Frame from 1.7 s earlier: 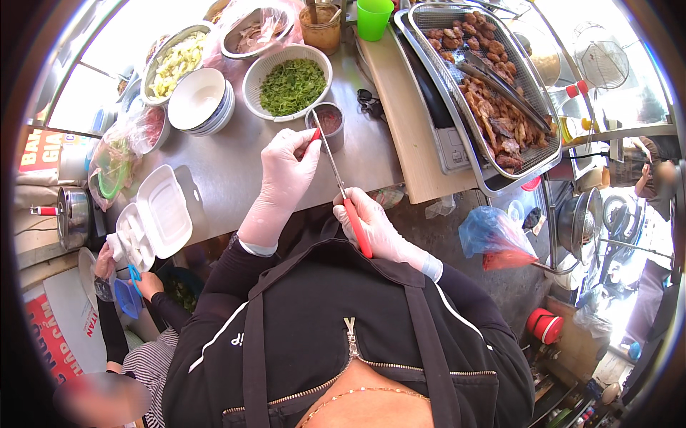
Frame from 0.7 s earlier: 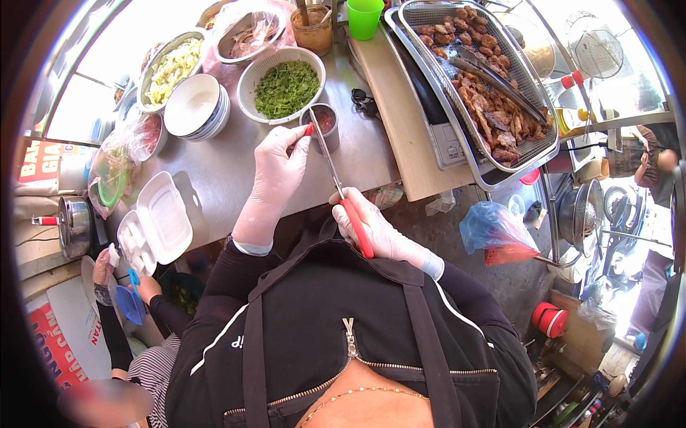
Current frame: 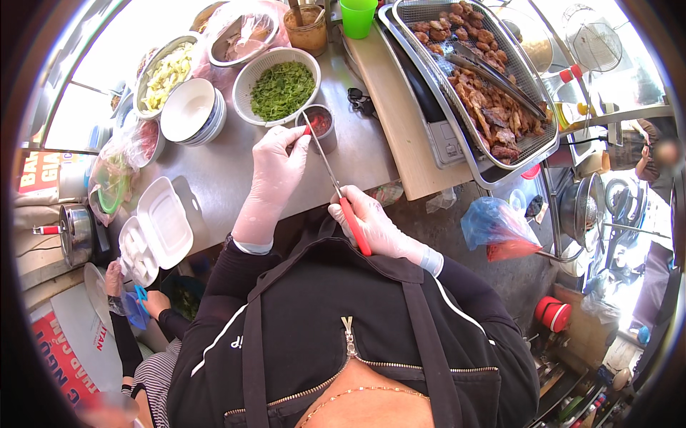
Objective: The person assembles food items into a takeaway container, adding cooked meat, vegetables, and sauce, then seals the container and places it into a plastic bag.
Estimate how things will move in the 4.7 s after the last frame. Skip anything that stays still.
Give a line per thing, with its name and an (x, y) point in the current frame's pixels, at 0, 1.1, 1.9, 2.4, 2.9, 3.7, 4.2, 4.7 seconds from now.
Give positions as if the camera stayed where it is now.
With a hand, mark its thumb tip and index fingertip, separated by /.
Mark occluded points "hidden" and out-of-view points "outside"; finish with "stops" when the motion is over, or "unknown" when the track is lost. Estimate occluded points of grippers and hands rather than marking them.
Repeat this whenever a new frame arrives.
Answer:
red-handled scissors: (337, 187) (338, 189) (339, 189) (363, 170) (348, 129) (370, 135) (354, 130) (354, 130)
red chili pepper: (307, 131) (305, 129) (308, 132) (357, 162) (401, 113) (413, 110) stops
left hand: (306, 140)/(306, 128) (302, 136)/(301, 127) (305, 140)/(306, 128) (345, 167)/(354, 160) (401, 125)/(400, 106) (294, 152)/(278, 121) (291, 169)/(277, 152) (324, 221)/(308, 201)
right hand: (332, 208)/(336, 204) (331, 213)/(339, 214) (332, 213)/(341, 214) (361, 184)/(365, 173) (345, 163)/(347, 140) (354, 146)/(347, 128) (329, 148)/(324, 129) (383, 248)/(375, 241)

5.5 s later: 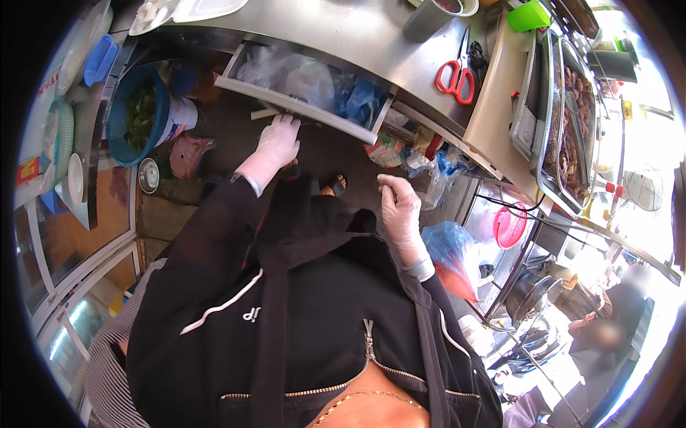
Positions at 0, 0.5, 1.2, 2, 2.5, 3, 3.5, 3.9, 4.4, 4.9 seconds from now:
small clear plastic lid: hidden hidden hidden hidden hidden hidden (341, 104) (342, 108) (317, 90) (322, 100)
stainless steel drawer: (303, 94) (280, 119) stops
left hand: (295, 142)/(295, 122) (260, 213)/(266, 205) (323, 160)/(325, 149) (322, 173)/(328, 158) (312, 175)/(322, 158) (311, 162)/(320, 144) (324, 111)/(328, 102) (325, 104)/(327, 108) (304, 94)/(303, 97) (309, 97)/(306, 101)
right hand: (386, 187)/(382, 179) (336, 144)/(351, 125) (287, 185)/(289, 170) (355, 114)/(357, 110) (352, 98)/(360, 89) (351, 107)/(358, 96) (329, 119)/(346, 94) (333, 123)/(350, 93) (315, 117)/(342, 69) (311, 110)/(324, 92)

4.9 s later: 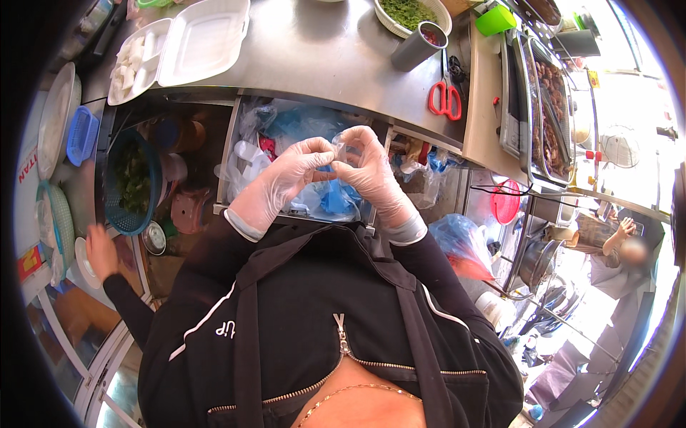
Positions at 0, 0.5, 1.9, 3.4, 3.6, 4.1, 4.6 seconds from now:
tall grey cup: (414, 50) (414, 50) (411, 42) (311, 11) stops
small clear sauce cup: (432, 35) (432, 35) (426, 32) (429, 63) (443, 53) (432, 66) (432, 66)
small clear plastic lid: (343, 150) (313, 124) (425, 31) (434, 60) (450, 51) (436, 61) (436, 61)
left hand: (331, 150)/(329, 154) (297, 117)/(300, 123) (416, 61)/(407, 40) (294, 41)/(272, 17) (295, 77)/(301, 55) (375, 215)/(375, 214) (397, 167)/(394, 160)
right hand: (335, 160)/(342, 141) (350, 152)/(356, 131) (410, 45)/(414, 23) (425, 69)/(422, 54) (430, 68)/(438, 48) (385, 244)/(391, 240) (326, 278)/(327, 275)

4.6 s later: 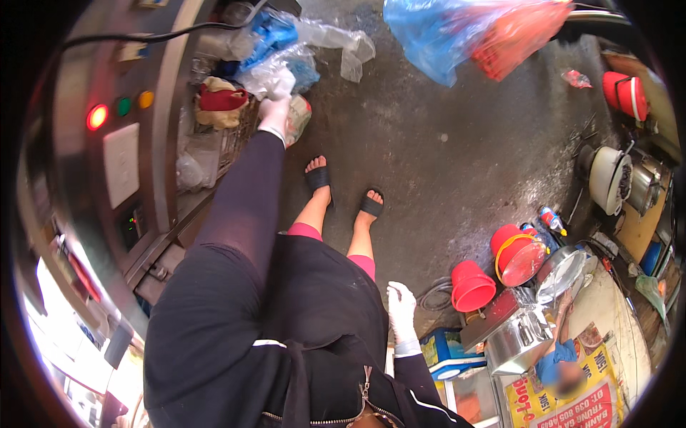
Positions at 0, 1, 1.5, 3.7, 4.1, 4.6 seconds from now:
translucent white plastic bag: (277, 81) (280, 118) (383, 229) outside outside (171, 401)
left hand: (287, 97)/(279, 97) (264, 147)/(269, 152) (270, 273)/(263, 262) outside outside (162, 395)/(159, 391)
right hand: (391, 288)/(391, 282) (321, 197)/(315, 187) (413, 248)/(402, 234) outside outside (171, 408)/(166, 412)

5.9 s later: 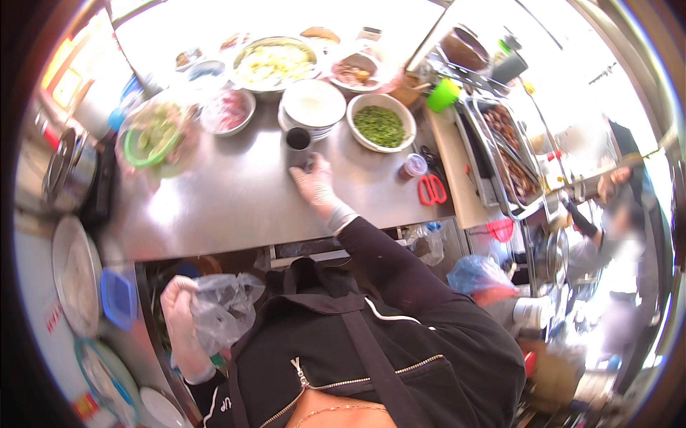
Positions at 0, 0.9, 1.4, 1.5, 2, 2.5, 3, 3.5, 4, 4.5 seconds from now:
tall grey cup: (299, 149) (272, 135) stops
stainless steel drawer: (319, 250) (319, 250) (319, 250) (319, 250) (319, 250) (319, 250) (319, 250) (319, 250) (319, 250) (333, 239)
translucent white plastic bag: (223, 308) (259, 262) (256, 275) (252, 275) (258, 278) (256, 275) (256, 279) (260, 265) (267, 287) (288, 290)
small green citrus fruit: hidden hidden hidden hidden hidden hidden (523, 23) (467, 89) (426, 169) hidden
left hand: (189, 290)/(194, 291) (245, 229)/(251, 224) (251, 233)/(253, 229) (251, 233)/(253, 230) (253, 235)/(253, 235) (256, 233)/(256, 232) (255, 236)/(257, 230) (271, 224)/(277, 218) (283, 302)/(288, 303) (320, 261)/(326, 246)
right hand: (293, 170)/(312, 153) (491, 71)/(486, 67) (518, 35)/(518, 35) (513, 33)/(514, 34) (502, 34)/(506, 39) (502, 31)/(504, 39) (519, 16)/(517, 16) (477, 83)/(462, 76) (423, 172)/(424, 164) (407, 229)/(407, 222)

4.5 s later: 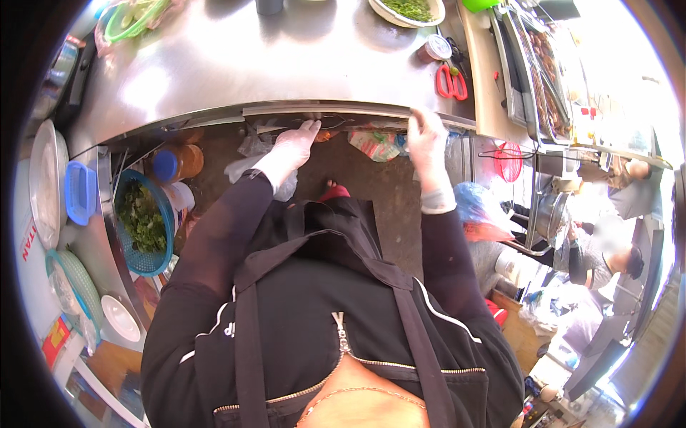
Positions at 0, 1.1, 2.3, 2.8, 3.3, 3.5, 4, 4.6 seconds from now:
stainless steel drawer: (324, 113) (322, 162) (322, 162) (322, 162) (322, 162) (322, 162) (330, 159) (328, 122)
translucent white plastic bag: (263, 171) (294, 230) (304, 222) (289, 234) (210, 239) (191, 238) (223, 228) (191, 244)
pair of wooden chopsticks: hidden hidden (341, 165) (359, 175) (429, 96) (414, 77) stops
left hand: (305, 140)/(316, 124) (298, 197)/(306, 188) (317, 187)/(315, 183) (304, 211)/(320, 194) (158, 197)/(157, 184) (127, 204)/(119, 190) (171, 192)/(168, 208) (142, 207)/(148, 223)
right hand: (415, 117)/(416, 108) (327, 192)/(319, 195) (355, 165)/(358, 163) (414, 153)/(407, 149) (458, 125)/(458, 125) (431, 101)/(433, 102) (366, 213)/(365, 215) (347, 162)/(349, 147)

